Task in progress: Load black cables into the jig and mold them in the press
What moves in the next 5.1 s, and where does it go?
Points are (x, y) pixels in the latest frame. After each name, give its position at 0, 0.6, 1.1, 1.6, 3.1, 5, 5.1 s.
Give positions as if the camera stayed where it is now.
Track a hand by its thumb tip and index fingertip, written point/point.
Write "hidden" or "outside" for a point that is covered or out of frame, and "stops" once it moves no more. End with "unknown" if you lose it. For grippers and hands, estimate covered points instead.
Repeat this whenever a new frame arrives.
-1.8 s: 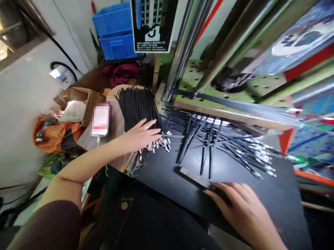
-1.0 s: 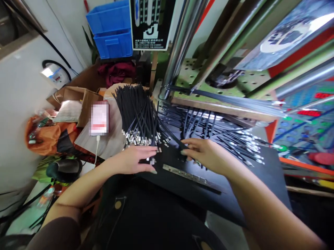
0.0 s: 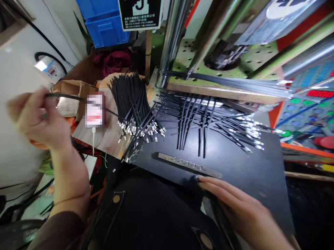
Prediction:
slotted metal jig bar: hidden hidden hidden hidden (202, 85) (214, 87) (212, 87)
bunch of black cables: (194, 124) (194, 124) (194, 124) (194, 124) (194, 124) (213, 123) (204, 129)
bunch of black cables: hidden (215, 201) (199, 188) (224, 201) (211, 197) (217, 183) (217, 183)
left hand: (47, 99)/(47, 87) (181, 163)/(184, 161) (181, 162)/(192, 158) (174, 156)/(183, 162) (130, 154)/(131, 144) (205, 73)/(204, 66) (192, 80)/(194, 78)

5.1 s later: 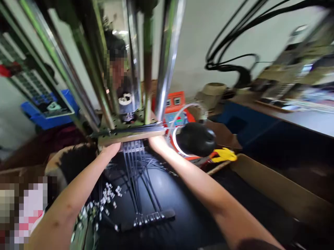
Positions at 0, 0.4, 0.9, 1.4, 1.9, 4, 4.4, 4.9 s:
slotted metal jig bar: (148, 220) (148, 220) (148, 220) (140, 163) (136, 148) (133, 141) (133, 141) hidden
slotted metal jig bar: (134, 147) (164, 190) (164, 195) stops
bunch of black cables: (139, 181) (178, 206) hidden hidden hidden hidden hidden hidden
bunch of black cables: (150, 235) (150, 235) (150, 235) (149, 202) (140, 175) stops
left hand: (123, 144)/(124, 141) (154, 184)/(153, 185) (132, 179)/(132, 164) (121, 172)/(123, 169) (125, 145)/(127, 143) (105, 217)/(119, 215) unknown
right hand: (143, 139)/(142, 136) (185, 194)/(173, 185) (168, 174)/(161, 161) (155, 162)/(150, 160) (141, 141)/(136, 137) (167, 203)/(161, 199) unknown

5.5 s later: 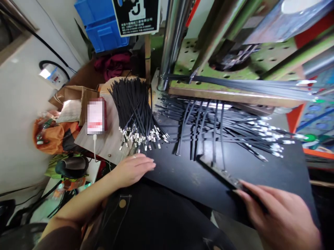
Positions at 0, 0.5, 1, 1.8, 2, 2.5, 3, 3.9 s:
slotted metal jig bar: (230, 179) (178, 167) (195, 176) (187, 174) (186, 174) (186, 174) (197, 178) (198, 177)
bunch of black cables: hidden hidden (229, 223) (222, 224) (194, 202) (190, 147) (250, 225) (219, 213)
left hand: (151, 167)/(156, 165) (114, 163)/(122, 158) (168, 164)/(172, 161) (195, 177)/(196, 178) (163, 157)/(159, 156) (104, 151)/(111, 150) (168, 163)/(172, 171) (193, 171)/(208, 164)

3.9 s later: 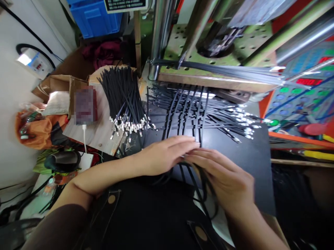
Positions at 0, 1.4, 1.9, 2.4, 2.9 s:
slotted metal jig bar: hidden (198, 70) (203, 71) (208, 84) (231, 139)
slotted metal jig bar: (183, 159) (173, 156) stops
bunch of black cables: (187, 115) (187, 115) (187, 115) (185, 125) (227, 169)
bunch of black cables: (198, 186) (187, 173) stops
right hand: (200, 163)/(189, 160) (236, 111)/(224, 108) (255, 93)/(250, 87) (231, 95)/(221, 95) (239, 158)/(229, 141)

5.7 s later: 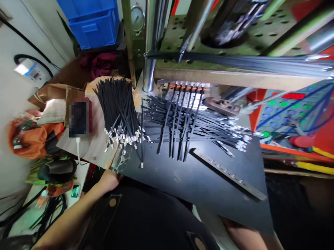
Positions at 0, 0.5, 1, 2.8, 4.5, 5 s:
slotted metal jig bar: (228, 174) (228, 174) (219, 166) (179, 171) (181, 174) (177, 171)
bunch of black cables: hidden hidden hidden (203, 209) (174, 195) (205, 209)
left hand: (122, 174)/(123, 174) (127, 175)/(126, 176) (143, 170)/(140, 162) (167, 169)/(170, 173) (157, 167)/(162, 172) (162, 169)/(166, 172)

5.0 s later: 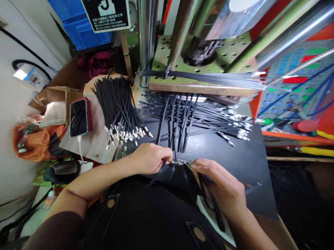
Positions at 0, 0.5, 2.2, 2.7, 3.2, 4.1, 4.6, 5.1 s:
slotted metal jig bar: (178, 162) (173, 161) (182, 165) (176, 162) (176, 162) (179, 158) (185, 84) (186, 87)
slotted metal jig bar: hidden hidden (186, 79) (185, 91) (212, 144) (225, 150) stops
bunch of black cables: (178, 123) (178, 123) (178, 123) (175, 124) (224, 162) hidden hidden hidden
bunch of black cables: (206, 194) (203, 197) (191, 182) (191, 182) (191, 182) (189, 178) (177, 119) (177, 121)
left hand: (163, 161)/(167, 164) (150, 133)/(153, 133) (160, 150)/(170, 150) unknown
right hand: (197, 172)/(191, 173) (204, 172)/(196, 169) (213, 95)/(210, 88) (218, 67)/(206, 67) unknown

